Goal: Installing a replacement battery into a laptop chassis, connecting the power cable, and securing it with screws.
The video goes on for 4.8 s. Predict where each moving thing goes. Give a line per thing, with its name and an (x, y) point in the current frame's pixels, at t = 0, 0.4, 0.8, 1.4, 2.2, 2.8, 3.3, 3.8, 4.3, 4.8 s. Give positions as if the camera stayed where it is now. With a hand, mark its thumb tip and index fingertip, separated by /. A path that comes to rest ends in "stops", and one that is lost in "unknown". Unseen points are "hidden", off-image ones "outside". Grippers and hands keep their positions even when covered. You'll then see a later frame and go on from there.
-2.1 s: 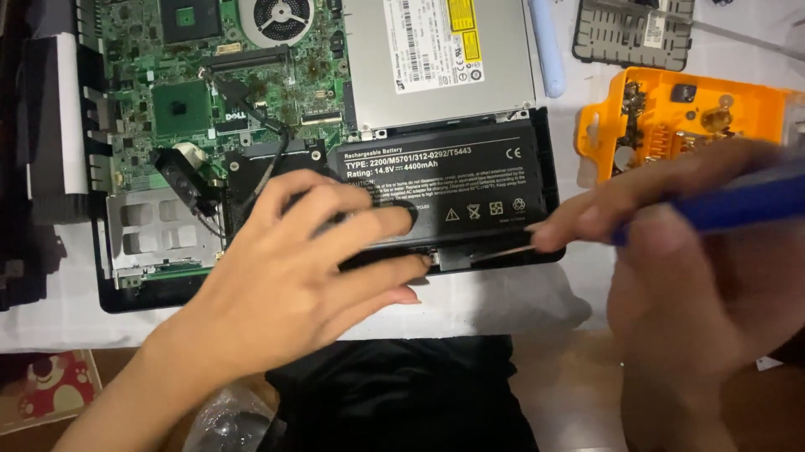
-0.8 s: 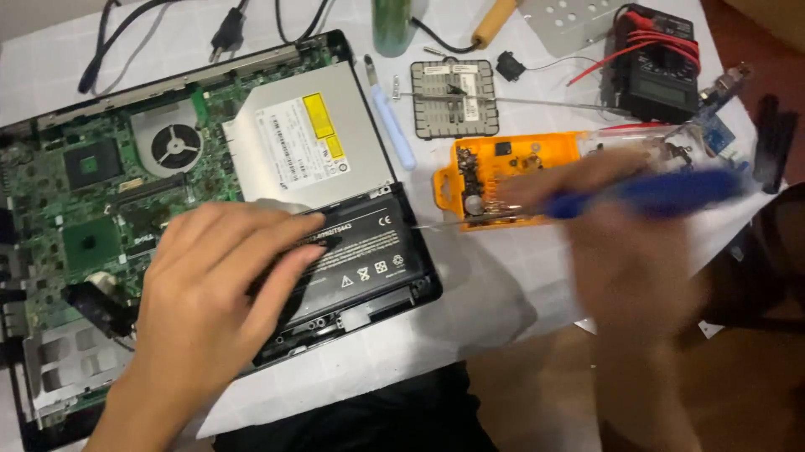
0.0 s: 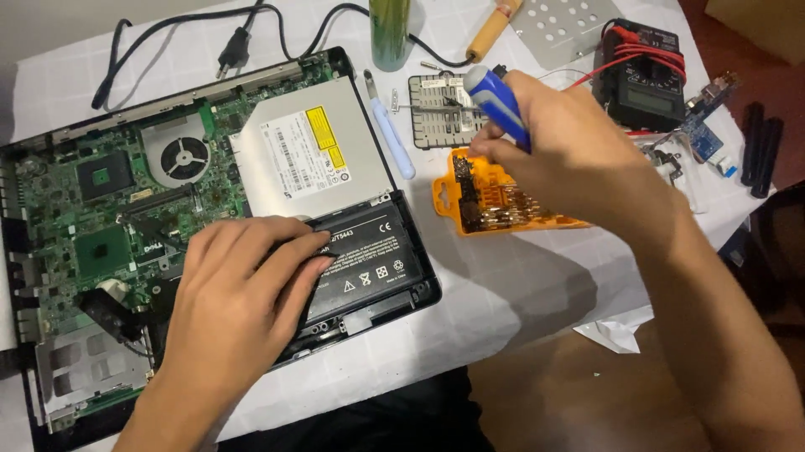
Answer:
blue and grey screwdriver: (508, 119) (480, 137) (473, 134) (444, 139) (444, 160) (461, 205) (359, 252) (361, 269) (384, 267) (399, 239)
tiny screw: hidden hidden hidden hidden hidden hidden (259, 266) (258, 272) (292, 289) hidden
left hand: (323, 263)/(321, 237) (325, 261)/(323, 235) (325, 263)/(323, 237) (324, 263)/(323, 239) (318, 263)/(316, 245) (329, 275)/(311, 248) (238, 289)/(215, 279) (231, 292)/(209, 279) (269, 301)/(250, 297) (285, 340)/(311, 336)
right hand: (477, 142)/(498, 141) (473, 160)/(498, 153) (470, 152)/(494, 151) (502, 176)/(479, 147) (493, 161)/(483, 178) (407, 222)/(434, 222) (296, 249)/(335, 264) (296, 261)/(340, 271) (316, 286)/(370, 286) (357, 222)/(371, 250)

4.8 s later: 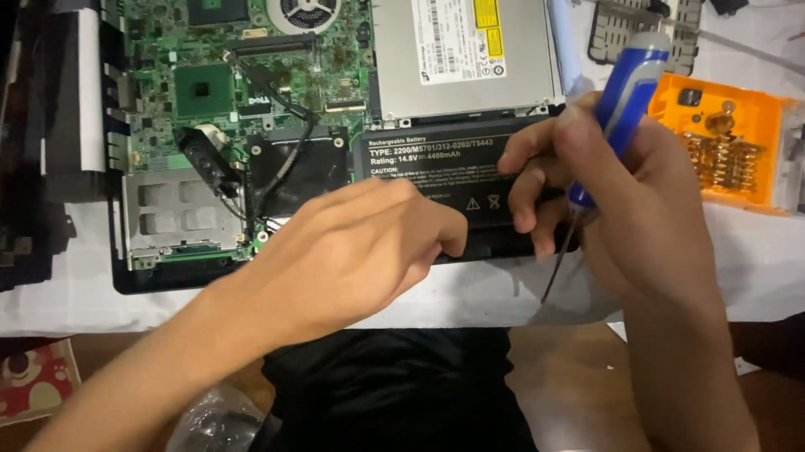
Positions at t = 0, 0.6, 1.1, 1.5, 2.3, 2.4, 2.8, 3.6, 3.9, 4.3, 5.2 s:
blue and grey screwdriver: (601, 157) (613, 157) (619, 157) (564, 117) (519, 128) (540, 166) (550, 170) (571, 170) (564, 263) (538, 190) (529, 232)
left hand: (403, 244)/(436, 247) (482, 259)/(475, 264) (434, 231)/(459, 248) (501, 244)/(498, 223) (459, 220)/(453, 232) (461, 224)/(418, 253) (470, 182)/(529, 61) (659, 222)/(783, 126) (651, 260)/(754, 177) (624, 212)/(700, 168) (604, 244)/(715, 212)
right hand: (555, 119)/(542, 165) (567, 116)/(534, 172) (594, 102)/(537, 162) (557, 91)/(473, 129) (464, 166)/(449, 131) (494, 201)/(451, 113) (446, 216)/(494, 122) (485, 205)/(553, 215) (516, 305)/(544, 234) (527, 246)/(538, 210) (504, 244)/(505, 230)

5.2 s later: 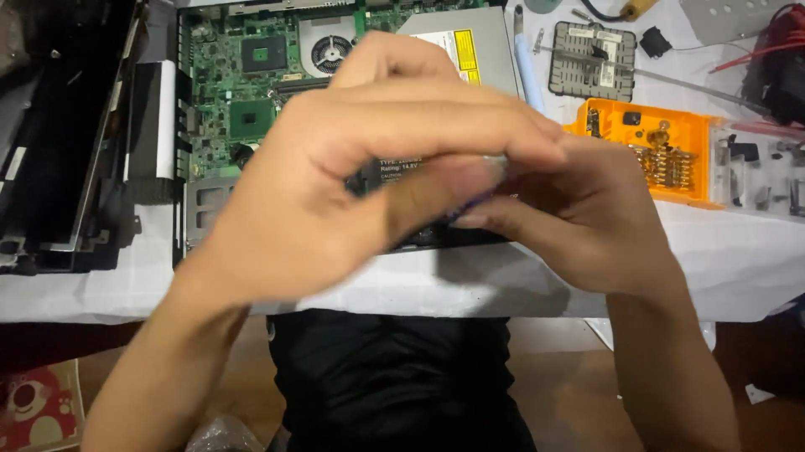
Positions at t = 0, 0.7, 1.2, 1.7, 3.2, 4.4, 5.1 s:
blue and grey screwdriver: (475, 191) (482, 179) (489, 203) (627, 175) (624, 157) (622, 146) (510, 132)
left hand: (494, 169)/(549, 153) (542, 225)/(577, 171) (533, 211)/(591, 179) (688, 138)/(756, 118) (690, 160)/(776, 132) (358, 184)/(378, 134) (313, 239)/(350, 235)
right hand: (469, 215)/(469, 205) (433, 228)/(485, 178) (468, 237)/(472, 212) (570, 197)/(579, 187) (573, 182)/(575, 159) (581, 150)/(597, 153) (490, 135)/(489, 119)

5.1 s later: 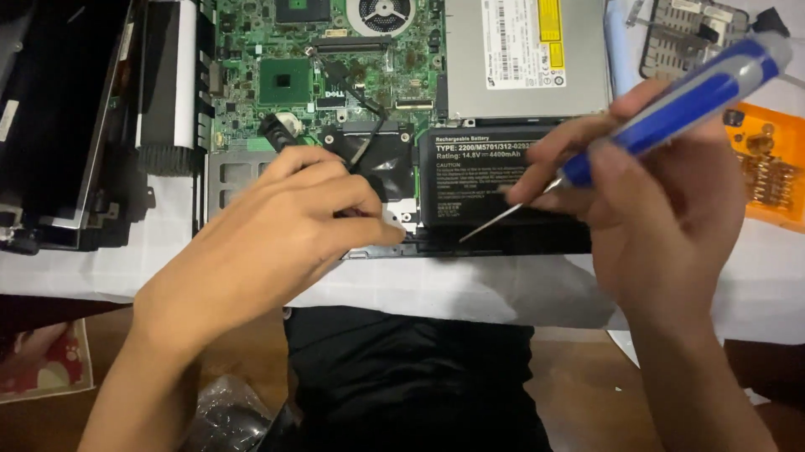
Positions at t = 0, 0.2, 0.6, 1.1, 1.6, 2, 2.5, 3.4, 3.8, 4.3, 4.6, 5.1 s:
blue and grey screwdriver: (629, 144) (588, 160) (522, 183) (479, 134) (404, 78) (403, 70) (391, 161) (379, 193) (394, 195) (381, 211) (385, 213) (402, 103)
small black speaker module with cable: (279, 133) (279, 133) (279, 133) (275, 189) (253, 203) (254, 207) (255, 230) (254, 242) (238, 252) (244, 251) (244, 251) (234, 240)
left hand: (353, 239)/(397, 239) (327, 243)/(390, 239) (306, 235)/(368, 240) (258, 220)/(277, 176) (233, 214)/(248, 177) (227, 207)/(222, 187) (233, 237)/(208, 242) (234, 251)/(227, 228) (217, 255)/(232, 235) (233, 257)/(240, 239) (236, 253)/(243, 244) (243, 253)/(259, 244)
right hand: (599, 144)/(602, 124) (543, 175)/(570, 137) (471, 194)/(493, 161) (434, 153)/(441, 121) (374, 110)/(379, 76) (344, 7)/(348, 35) (336, 223)/(338, 192) (339, 249)/(312, 212) (368, 241)/(370, 217) (346, 253)/(382, 228) (348, 256)/(384, 235) (339, 128)/(374, 131)

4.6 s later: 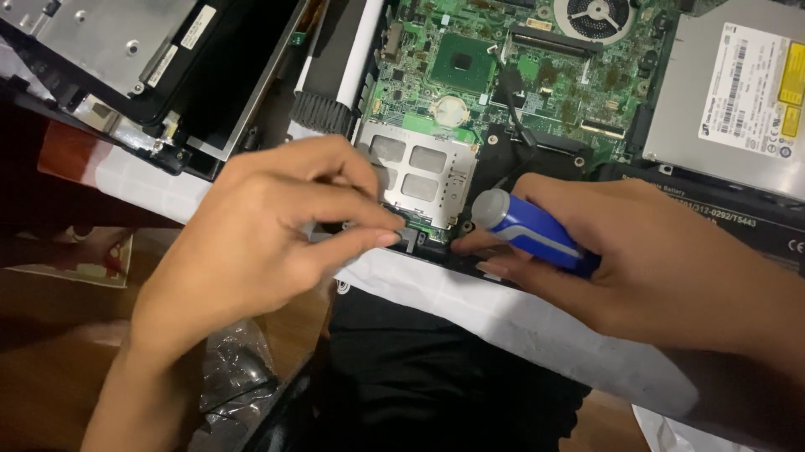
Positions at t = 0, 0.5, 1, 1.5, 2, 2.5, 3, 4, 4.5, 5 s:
blue and grey screwdriver: (548, 240) (662, 131) (661, 150) (666, 141) (739, 103) (713, 115) (704, 120) (705, 112) (699, 117) (692, 119)
left hand: (393, 238)/(398, 230) (395, 239)/(413, 234) (381, 234)/(401, 228) (396, 234)/(411, 211) (398, 235)/(420, 229) (399, 240)/(412, 238) (401, 242)/(413, 240) (398, 230)/(409, 232) (398, 224)/(413, 219) (404, 237)/(411, 240)
right hand: (489, 273)/(535, 262) (554, 135)/(606, 153) (619, 62)/(582, 124) (632, 47)/(586, 108) outside/(677, 73) outside/(669, 65) outside/(662, 65) outside/(656, 60) outside/(654, 63) outside/(648, 64)

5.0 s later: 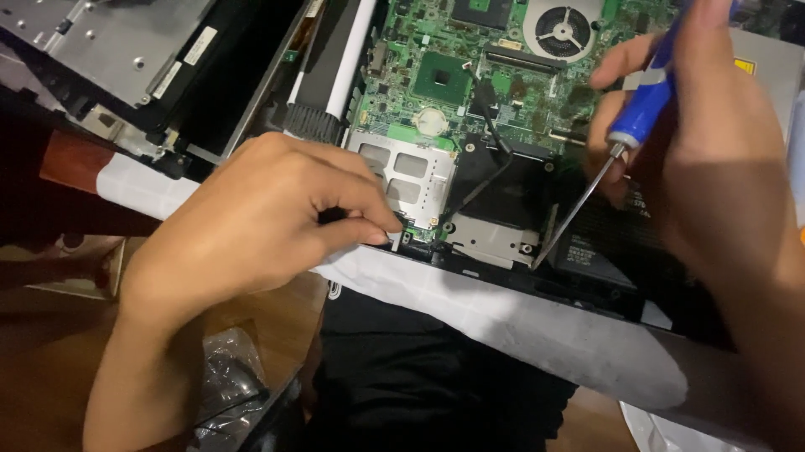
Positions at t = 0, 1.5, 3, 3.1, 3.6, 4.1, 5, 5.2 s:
blue and grey screwdriver: (633, 126) outside outside outside outside outside outside outside
left hand: (388, 233)/(394, 236) (354, 216)/(401, 178) (625, 199)/(636, 175) (627, 199)/(639, 176) (634, 202)/(647, 178) (624, 201)/(637, 176) (633, 203)/(641, 176) (709, 199)/(715, 193)
right hand: outside/(598, 80) outside outside outside outside outside outside outside

